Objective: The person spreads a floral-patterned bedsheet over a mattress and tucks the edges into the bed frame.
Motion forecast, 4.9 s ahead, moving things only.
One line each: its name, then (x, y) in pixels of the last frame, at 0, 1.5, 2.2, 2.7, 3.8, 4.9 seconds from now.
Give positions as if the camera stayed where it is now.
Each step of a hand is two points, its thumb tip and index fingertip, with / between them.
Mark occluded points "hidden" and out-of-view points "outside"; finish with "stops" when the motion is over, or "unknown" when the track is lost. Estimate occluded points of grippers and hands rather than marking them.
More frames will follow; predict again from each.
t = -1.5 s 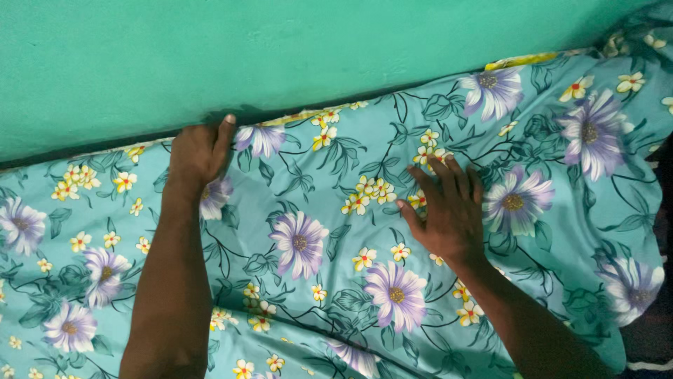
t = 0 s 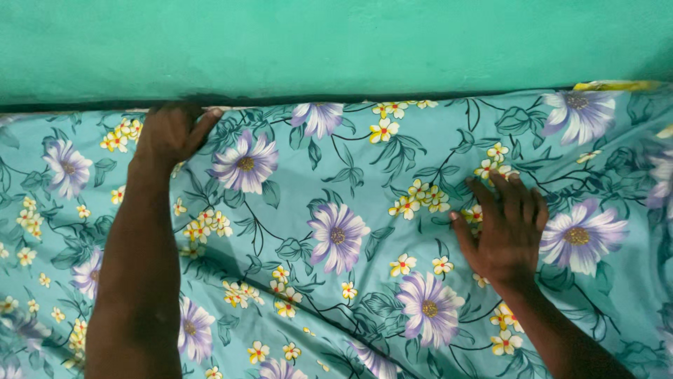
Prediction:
teal floral bedsheet: (336, 242) (367, 235) (374, 224) (396, 247) (312, 246) (365, 217)
left hand: (214, 114)/(204, 110) (641, 141)/(628, 80) outside (486, 166)/(505, 127) (497, 150)/(502, 103) (418, 98)/(373, 40)
right hand: (454, 215)/(475, 182) (439, 209)/(445, 177) (440, 220)/(458, 187) (410, 248)/(441, 204) (495, 325)/(517, 301) (480, 122)/(548, 71)

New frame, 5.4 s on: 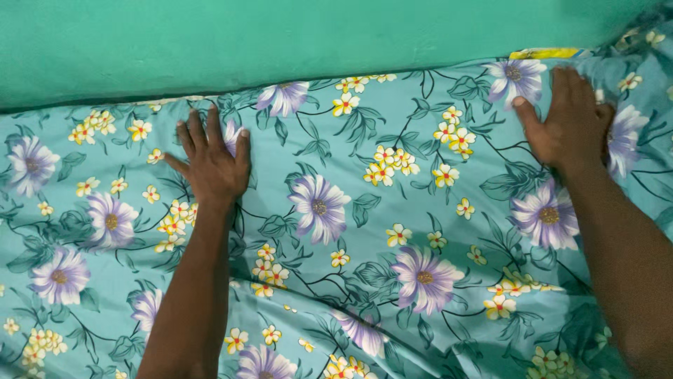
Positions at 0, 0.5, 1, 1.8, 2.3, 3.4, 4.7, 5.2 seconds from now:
teal floral bedsheet: (336, 226) (321, 224) (283, 227) (270, 217) (277, 218) (275, 220) (261, 232) (266, 249)
left hand: (245, 134)/(211, 109) (282, 155)/(272, 120) (281, 150)/(270, 114) (180, 94)/(179, 94) (155, 95)/(149, 105) (135, 68)/(110, 64) (225, 145)/(201, 109) (213, 159)/(190, 123)
right hand: (517, 106)/(561, 68) (541, 84)/(576, 45) (310, 149)/(323, 98) (313, 147)/(330, 91) (313, 150)/(332, 92) (329, 148)/(349, 91) (287, 158)/(291, 111) (422, 125)/(437, 84)

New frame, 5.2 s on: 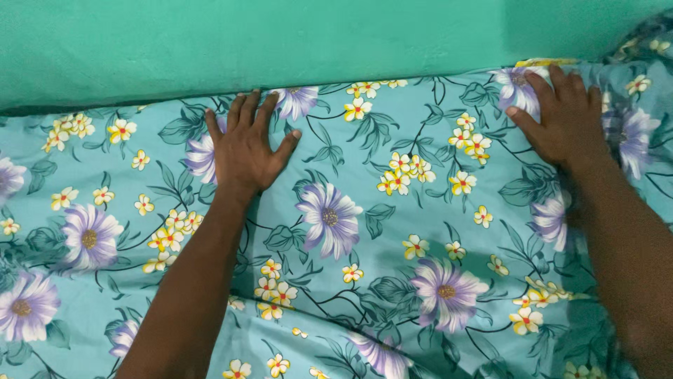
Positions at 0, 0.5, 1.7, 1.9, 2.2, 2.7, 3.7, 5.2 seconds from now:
teal floral bedsheet: (336, 232) (311, 241) (49, 173) (50, 183) (50, 191) (40, 186) (31, 184) (74, 160)
left hand: (296, 134)/(272, 94) (306, 139)/(281, 103) (147, 103)/(126, 77) (148, 99)/(122, 77) (145, 98)/(123, 76) (148, 104)/(124, 79) (146, 109)/(123, 80) (91, 104)/(72, 71)
right hand: (509, 116)/(528, 75) (323, 163)/(320, 130) (358, 130)/(372, 88) (364, 134)/(381, 94) (368, 139)/(387, 101) (308, 107)/(316, 68) (176, 133)/(178, 99) (148, 134)/(173, 93)

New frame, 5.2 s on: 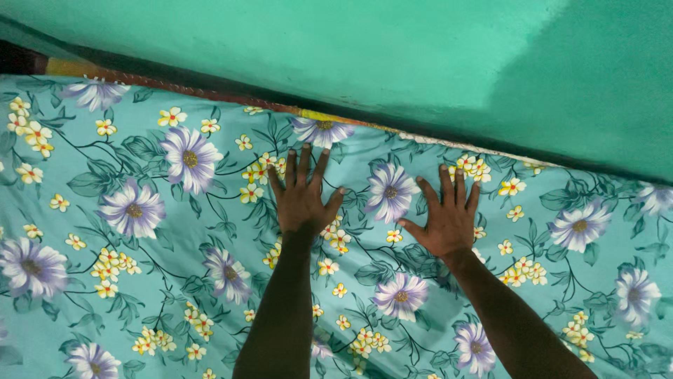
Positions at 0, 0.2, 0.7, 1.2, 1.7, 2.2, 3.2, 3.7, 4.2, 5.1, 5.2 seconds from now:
teal floral bedsheet: (336, 247) (331, 245) (322, 244) (322, 242) (330, 221) (333, 219) (333, 210) (337, 215) (312, 216) (317, 212) (320, 210)
left hand: (344, 188)/(324, 150) (341, 188)/(323, 150) (341, 185)/(324, 146) (339, 186)/(321, 145) (333, 151)/(314, 112) (324, 134)/(310, 109) (306, 73)/(283, 82) (311, 77)/(288, 53) (419, 162)/(425, 130) (415, 151)/(418, 119) (413, 147)/(415, 121)
right hand: (398, 220)/(422, 179) (399, 220)/(421, 179) (396, 222)/(422, 182) (397, 221)/(420, 182) (398, 172)/(426, 140) (406, 168)/(435, 145) (411, 163)/(440, 143) (399, 176)/(449, 138) (412, 176)/(440, 139) (469, 138)/(491, 106) (436, 139)/(450, 110)

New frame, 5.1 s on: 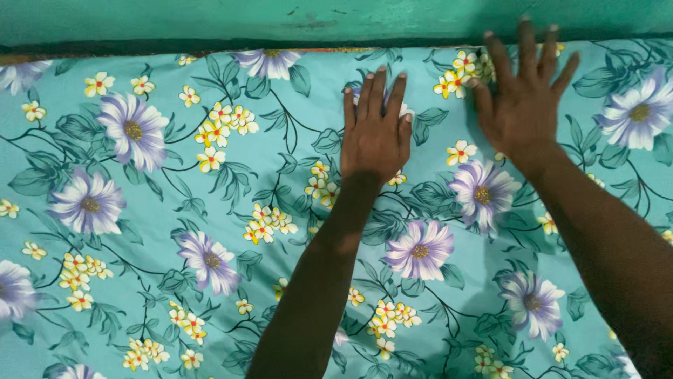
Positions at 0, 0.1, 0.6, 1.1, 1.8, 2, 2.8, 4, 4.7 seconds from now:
teal floral bedsheet: (305, 216) (307, 213) (339, 212) (297, 203) (266, 199) (268, 206) (260, 218) (221, 200) (240, 198)
left hand: (408, 116)/(401, 75) (403, 112)/(398, 78) (357, 116)/(354, 95) (235, 111)/(206, 71) (224, 115)/(187, 69) (223, 114)/(186, 70) (222, 126)/(179, 76) (146, 38)/outside (130, 41)/(131, 45)
right hand: (472, 84)/(492, 37) (431, 95)/(440, 53) (376, 118)/(396, 64) (388, 118)/(412, 65) (379, 121)/(405, 66) (373, 119)/(398, 62) (374, 114)/(394, 66) (240, 123)/(268, 89) (239, 122)/(270, 90)

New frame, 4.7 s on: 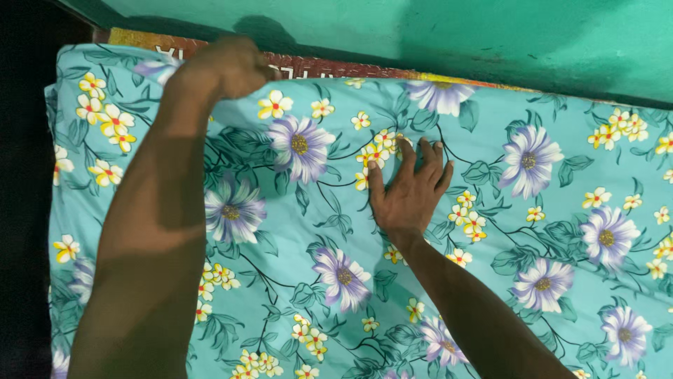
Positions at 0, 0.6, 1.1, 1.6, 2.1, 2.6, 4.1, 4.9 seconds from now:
teal floral bedsheet: (347, 232) (346, 231) (350, 228) (351, 226) (350, 225) (341, 232) (333, 224) (328, 227)
left hand: (274, 76)/(264, 75) (263, 87)/(228, 86) (255, 83)/(221, 64) (367, 87)/(358, 77) (371, 116)/(363, 67) (303, 142)/(274, 96) (90, 59)/(100, 95) (136, 138)/(146, 107)

